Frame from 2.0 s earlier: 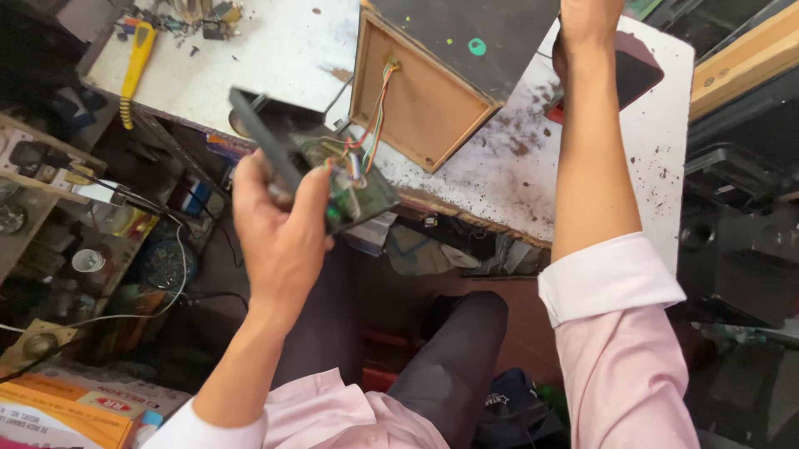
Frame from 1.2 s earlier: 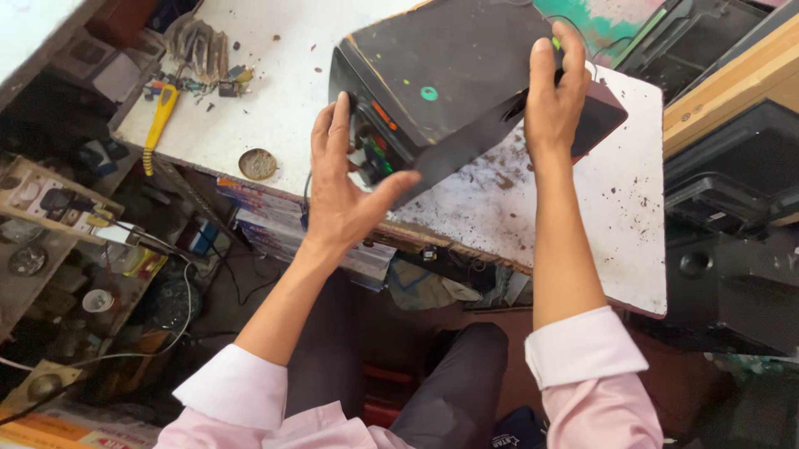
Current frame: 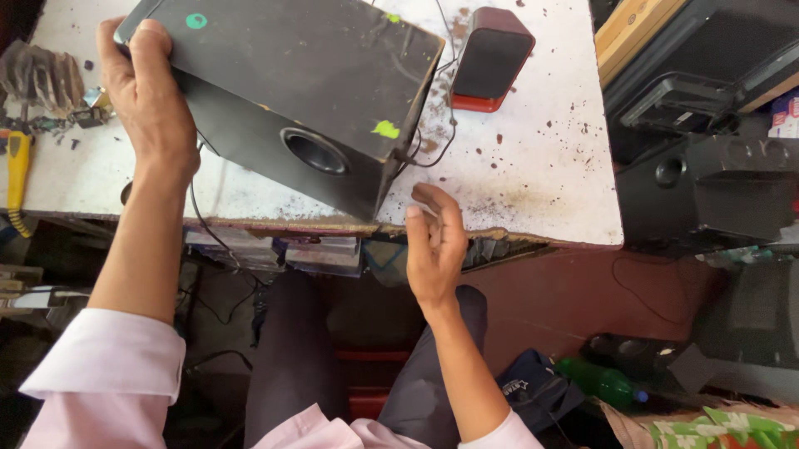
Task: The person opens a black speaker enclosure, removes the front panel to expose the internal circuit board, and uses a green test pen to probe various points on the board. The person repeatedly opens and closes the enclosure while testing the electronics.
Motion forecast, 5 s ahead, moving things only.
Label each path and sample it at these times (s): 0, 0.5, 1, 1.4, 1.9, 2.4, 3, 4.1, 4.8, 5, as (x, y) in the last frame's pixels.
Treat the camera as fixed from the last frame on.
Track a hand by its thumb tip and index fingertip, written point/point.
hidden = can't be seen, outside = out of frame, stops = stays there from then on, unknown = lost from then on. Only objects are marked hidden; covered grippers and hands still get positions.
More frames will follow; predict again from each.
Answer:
black wooden speaker enclosure: (293, 94) (283, 99) (283, 91) (279, 83) (334, 72) (356, 69) (364, 74) (363, 77) (361, 81) (359, 83)
black front panel with circuit board: (135, 25) (119, 36) (113, 28) (100, 3) (151, 44) hidden hidden hidden hidden hidden
thin black cable with RCA plug: (407, 161) (420, 156) (420, 152) (430, 148) (461, 139) (463, 124) (483, 119) (466, 123) (483, 128) (477, 128)
left hand: (149, 25)/(159, 24) (129, 47)/(133, 38) (117, 38)/(126, 31) (111, 34)/outside outside outside outside outside outside (336, 0)/outside
right hand: (415, 210)/(422, 186) (425, 163)/(451, 156) (415, 159)/(420, 146) (441, 154)/(440, 131) (454, 151)/(461, 126) (466, 127)/(470, 115) (482, 126)/(488, 115) (465, 128)/(471, 110) (486, 130)/(489, 118) (479, 132)/(485, 121)

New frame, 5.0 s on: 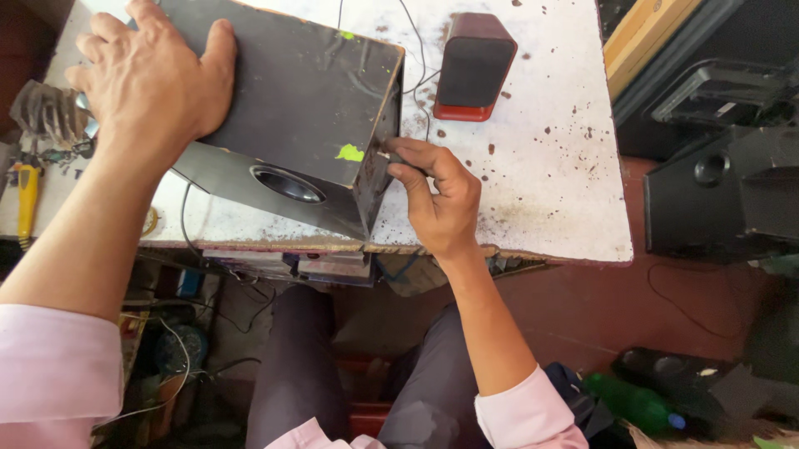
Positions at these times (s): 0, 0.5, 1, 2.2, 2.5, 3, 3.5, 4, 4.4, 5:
thin black cable with RCA plug: (398, 160) (390, 156) (387, 153) (405, 172) (396, 173) (389, 172) (409, 171) (386, 172) (387, 178) (399, 172)
left hand: (225, 33)/(128, 8) (225, 34)/(130, 4) (230, 32)/(133, 2) (244, 41)/(155, 13) (244, 40)/(155, 14) (243, 41)/(154, 12) (246, 43)/(158, 14) (247, 47)/(163, 25) (242, 47)/(162, 30) (240, 54)/(162, 35)
right hand: (398, 165)/(402, 153) (395, 157)/(399, 149) (380, 161)/(387, 135) (401, 177)/(408, 166) (391, 174)/(399, 166) (387, 178)/(392, 160) (404, 173)/(409, 164) (386, 175)/(387, 165) (376, 191)/(386, 158) (394, 177)/(398, 166)

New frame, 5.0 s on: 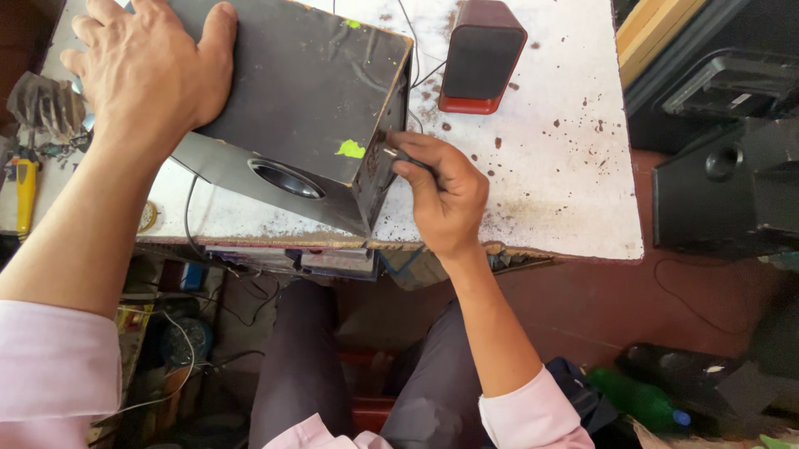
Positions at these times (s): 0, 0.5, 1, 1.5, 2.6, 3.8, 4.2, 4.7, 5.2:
black wooden speaker enclosure: (268, 106) (269, 111) (268, 121) (218, 100) stops
thin black cable with RCA plug: (404, 156) (382, 155) (390, 168) (377, 168) (378, 165) (376, 159) (376, 159) (381, 153) (378, 149)
left hand: (224, 17)/outside (222, 19)/(134, 2) (225, 31)/(131, 8) (83, 57)/(113, 58) (113, 76)/(126, 73) (103, 96)/(116, 73) (100, 71)/(120, 64) (96, 81)/(117, 70) (110, 70)/(129, 72)
right hand: (398, 161)/(404, 148) (384, 155)/(382, 143) (380, 174)/(388, 156) (369, 173)/(374, 155) (368, 172)/(371, 155) (369, 166)/(369, 147) (366, 165)/(369, 146) (369, 164)/(376, 140) (368, 159)/(373, 135)

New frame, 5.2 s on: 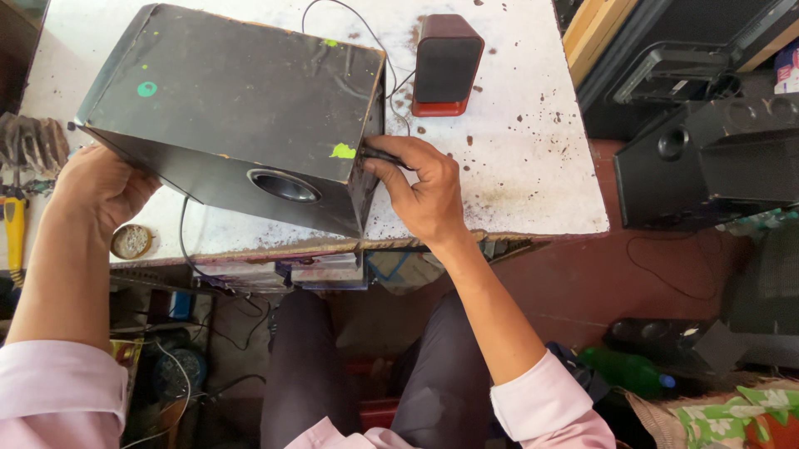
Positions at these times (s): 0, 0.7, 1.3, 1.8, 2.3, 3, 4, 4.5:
black wooden speaker enclosure: (242, 118) (246, 115) (259, 110) (262, 108) (260, 109) (262, 112) (273, 105) (275, 110)
black front panel with circuit board: (112, 65) (141, 15) hidden hidden hidden hidden hidden hidden
thin black cable with RCA plug: (377, 153) (380, 149) (395, 152) (392, 151) (386, 149) (405, 159) (393, 153) (408, 168)
left hand: (152, 110)/(165, 110) (197, 36)/(117, 36) (227, 48)/(124, 27) (229, 46)/(125, 20) (226, 46)/(129, 32) (231, 49)/(126, 27) (241, 46)/(145, 27) (242, 51)/(141, 25)
right hand: (370, 162)/(372, 143) (376, 155)/(382, 142) (390, 160)/(393, 145) (388, 161)/(390, 136) (380, 157)/(384, 139) (400, 163)/(397, 152) (397, 155)/(394, 143) (406, 170)/(408, 161)

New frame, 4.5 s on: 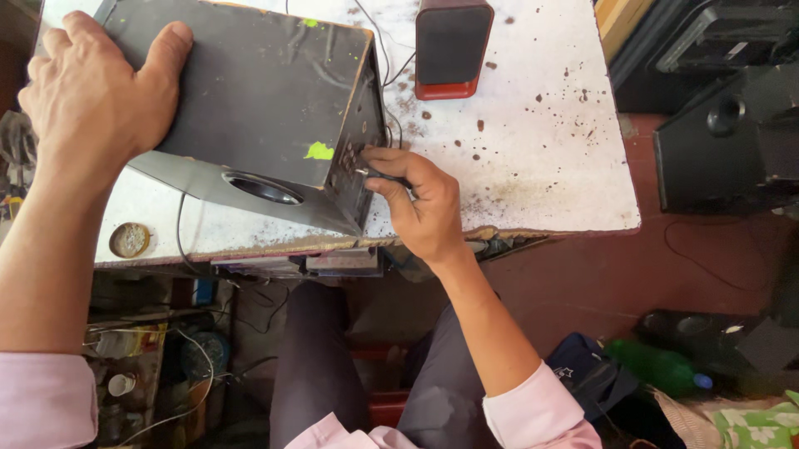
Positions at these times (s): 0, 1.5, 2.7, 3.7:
black wooden speaker enclosure: (228, 110) (239, 116) (270, 114) (265, 115)
thin black cable with RCA plug: (378, 175) (377, 184) (425, 161) (418, 153)
left hand: (178, 43)/(64, 19) (197, 45)/(79, 26) (234, 34)/(136, 24) (226, 38)/(125, 25)
right hand: (376, 177)/(378, 166) (389, 186)/(382, 176) (433, 170)/(435, 147) (422, 158)/(428, 145)

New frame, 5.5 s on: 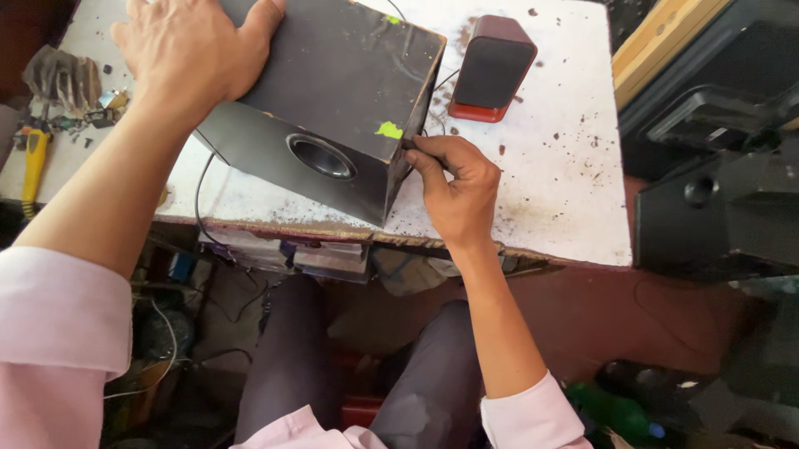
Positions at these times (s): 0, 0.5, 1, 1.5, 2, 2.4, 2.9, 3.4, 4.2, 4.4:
thin black cable with RCA plug: (413, 146) (413, 152) (413, 161) stops
right hand: (415, 151)/(419, 142) (394, 164)/(394, 151) (398, 178)/(396, 164) (398, 184)/(396, 166) (423, 189)/(439, 172) (479, 209)/(468, 206) (492, 204)/(474, 204) stops

